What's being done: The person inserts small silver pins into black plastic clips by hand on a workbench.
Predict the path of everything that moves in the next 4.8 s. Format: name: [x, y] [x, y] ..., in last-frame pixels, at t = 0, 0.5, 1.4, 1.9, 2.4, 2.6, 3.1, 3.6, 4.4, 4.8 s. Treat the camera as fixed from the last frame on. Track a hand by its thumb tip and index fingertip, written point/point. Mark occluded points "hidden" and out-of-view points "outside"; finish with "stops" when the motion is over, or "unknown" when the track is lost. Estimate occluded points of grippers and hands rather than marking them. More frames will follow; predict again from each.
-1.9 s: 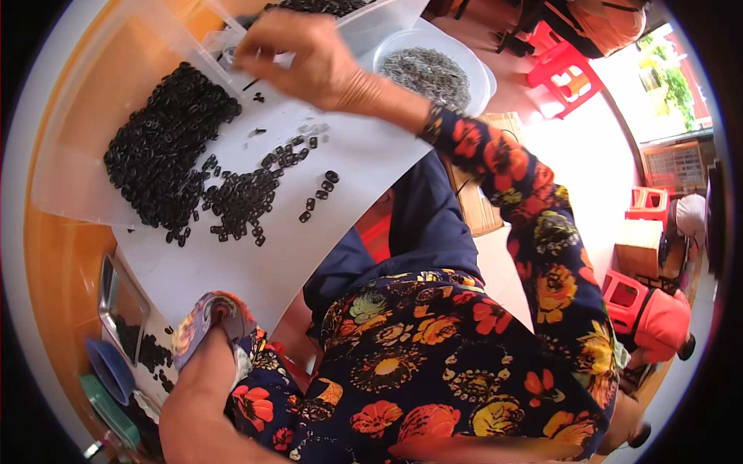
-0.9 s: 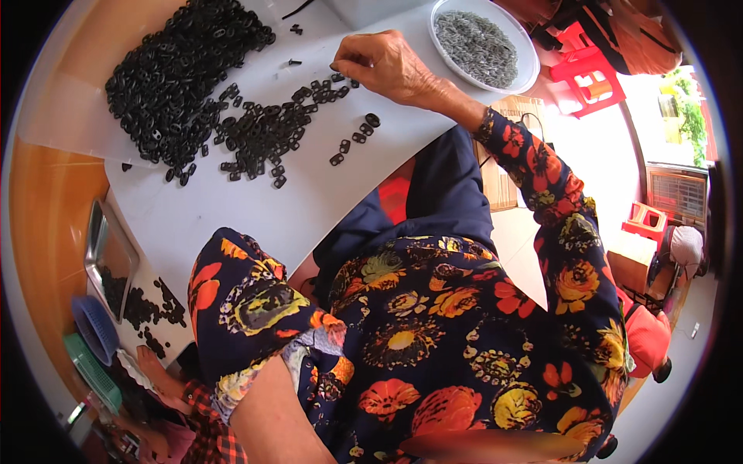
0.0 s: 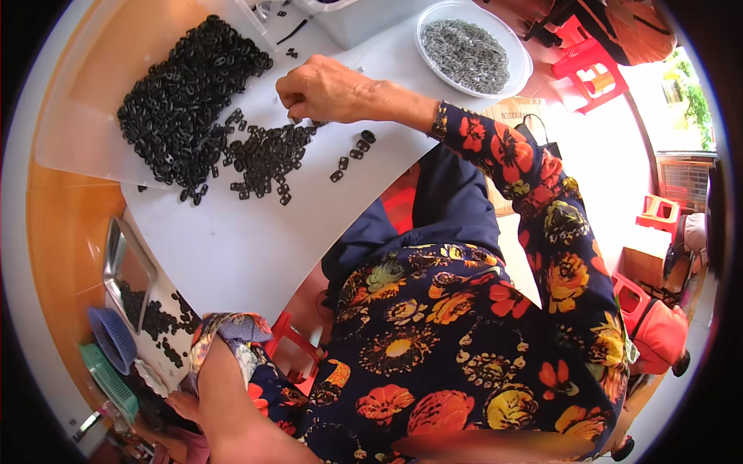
small black two-hole clip plate: hidden [301, 106] [297, 120] [294, 136] [295, 133] [314, 135] [335, 130] [338, 132] [326, 122] [328, 121]
right hand: [300, 109]/[300, 102] [313, 104]/[302, 92] [310, 125]/[308, 119] [297, 87]/[291, 90] [291, 88]/[282, 86] [321, 103]/[317, 106] [342, 120]/[331, 106] [345, 121]/[332, 107] [330, 105]/[332, 114] [333, 111]/[336, 117]

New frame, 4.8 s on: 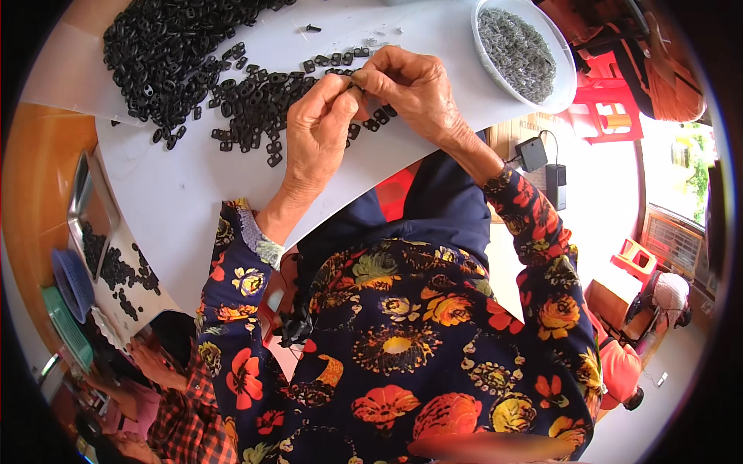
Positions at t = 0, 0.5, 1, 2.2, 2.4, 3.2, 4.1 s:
small black two-hole clip plate: [353, 85] [350, 81] [399, 59] [370, 90] [367, 94] [368, 81] [365, 81]
black oval plastic clip shell: hidden hidden hidden [352, 78] [355, 80] [368, 75] [365, 77]
left hand: [354, 93]/[359, 98] [350, 89]/[358, 95] [369, 99]/[368, 91] [345, 65]/[356, 73] [350, 67]/[357, 76] [364, 62]/[360, 57] [360, 74]/[360, 94]
right hand: [362, 75]/[362, 83] [354, 71]/[353, 79] [406, 59]/[400, 58] [376, 87]/[368, 70] [377, 88]/[371, 70] [378, 85]/[373, 65] [375, 93]/[371, 64]

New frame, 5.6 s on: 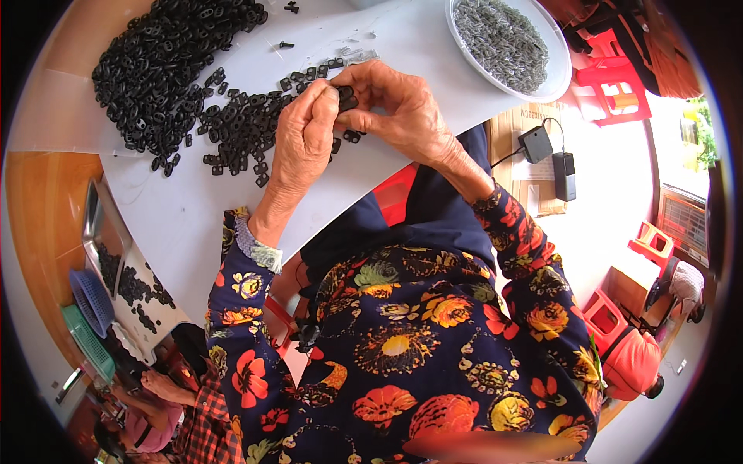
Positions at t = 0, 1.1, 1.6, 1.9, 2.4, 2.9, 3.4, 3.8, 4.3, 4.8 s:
black oval plastic clip shell: [346, 96] [332, 84] [336, 86] [345, 90] [344, 95] [348, 98] [347, 95] [343, 88] [339, 95] [340, 94]
left hand: [334, 87]/[332, 105] [321, 81]/[325, 97] [325, 83]/[331, 101] [334, 86]/[333, 105] [331, 85]/[326, 103] [332, 87]/[331, 95] [335, 87]/[336, 89] [334, 84]/[331, 94] [325, 86]/[325, 90] [328, 86]/[328, 89]
right hand: [344, 120]/[338, 83] [356, 105]/[345, 73] [355, 104]/[346, 71] [356, 104]/[346, 74] [340, 119]/[340, 84] [341, 119]/[349, 88] [343, 113]/[344, 86] [346, 101]/[337, 82] [335, 113]/[337, 88] [338, 110]/[340, 87]

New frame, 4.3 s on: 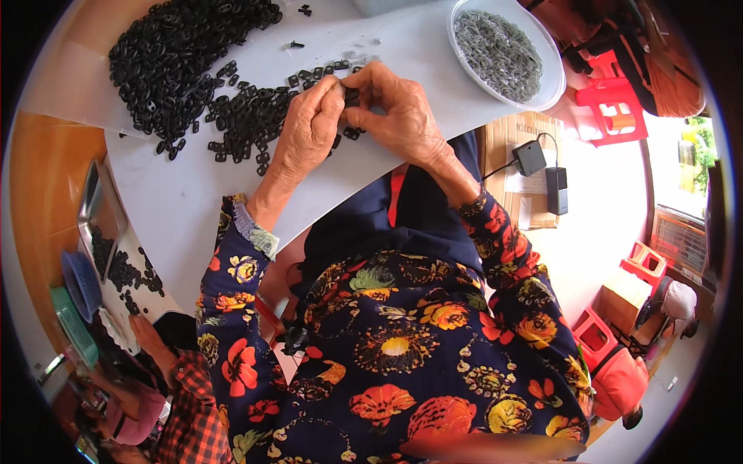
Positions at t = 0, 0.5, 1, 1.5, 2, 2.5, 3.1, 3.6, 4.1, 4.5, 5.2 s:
small black two-hole clip plate: [351, 99] [352, 97] [356, 95] [361, 100] [358, 102] [361, 86] hidden hidden hidden hidden hidden
small black two-hole clip plate: hidden hidden hidden hidden hidden hidden hidden [308, 81] [307, 80] [309, 74] [335, 91]
left hand: [339, 86]/[337, 91] [342, 87]/[340, 90] [345, 86]/[343, 92] [349, 93]/[347, 104] [347, 90]/[340, 104] [358, 108]/[353, 116] [359, 125]/[353, 134] [367, 125]/[363, 134] [366, 125]/[364, 131] [358, 123]/[358, 128] [330, 97]/[332, 91]
right hand: [345, 114]/[350, 89] [349, 111]/[352, 89] [352, 107]/[357, 88] [355, 110]/[359, 93] [351, 116]/[352, 92] [375, 81]/[368, 70] [327, 46]/[323, 45] [317, 73]/[310, 70] [316, 80]/[304, 73] [314, 75]/[307, 72] [344, 87]/[340, 87]

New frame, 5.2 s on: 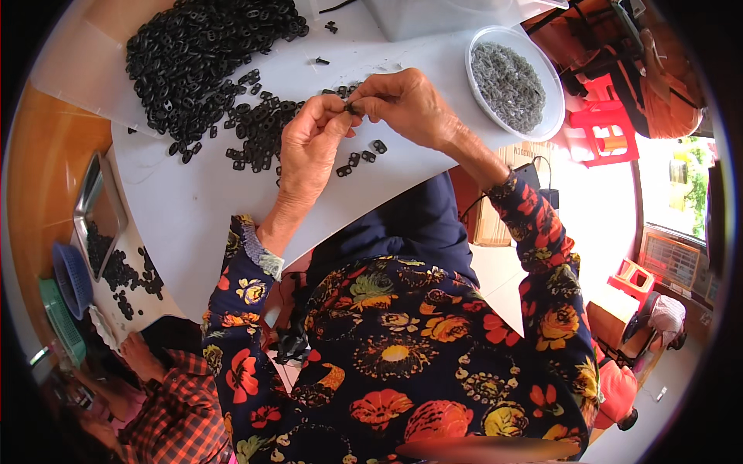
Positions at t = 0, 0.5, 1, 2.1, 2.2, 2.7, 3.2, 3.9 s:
small black two-hole clip plate: [352, 108] [345, 116] [358, 126] [361, 125] [362, 127] [359, 124] stops
left hand: [347, 113]/[348, 108] [336, 112]/[342, 111] [351, 123]/[355, 123] [355, 129]/[355, 128] [356, 129]/[356, 128] [352, 120]/[356, 122] [356, 127]/[356, 124] [356, 128]/[358, 120]
right hand: [360, 104]/[355, 104] [358, 101]/[356, 101] [383, 63]/[384, 61] [370, 110]/[360, 99] [370, 115]/[359, 101] [367, 110]/[360, 92] [367, 116]/[357, 99] [362, 108]/[365, 111]

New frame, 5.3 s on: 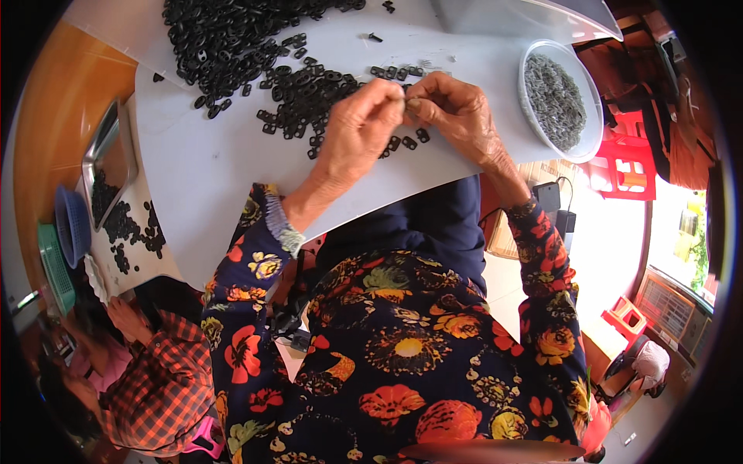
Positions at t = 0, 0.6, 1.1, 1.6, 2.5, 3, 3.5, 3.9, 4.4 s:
small black two-hole clip plate: [406, 102] [406, 95] [414, 89] [417, 91] [408, 91] [406, 91] [406, 88] [408, 97] [410, 101]
black oval plastic clip shell: hidden hidden [378, 71] [405, 91] [401, 74] [408, 81] [407, 83] [408, 93] [409, 99]
left hand: [392, 103]/[395, 96] [333, 78]/[331, 71] [375, 75]/[373, 69] [398, 85]/[398, 81] [388, 72]/[398, 78] [400, 77]/[396, 89] [400, 74]/[396, 94] [403, 82]/[397, 100] [403, 86]/[405, 105]
right hand: [411, 101]/[411, 101] [408, 103]/[410, 101] [421, 89]/[415, 89] [425, 88]/[416, 90] [418, 92]/[415, 79] [418, 95]/[414, 75] [410, 100]/[410, 76] [401, 113]/[410, 83] [403, 115]/[412, 91]

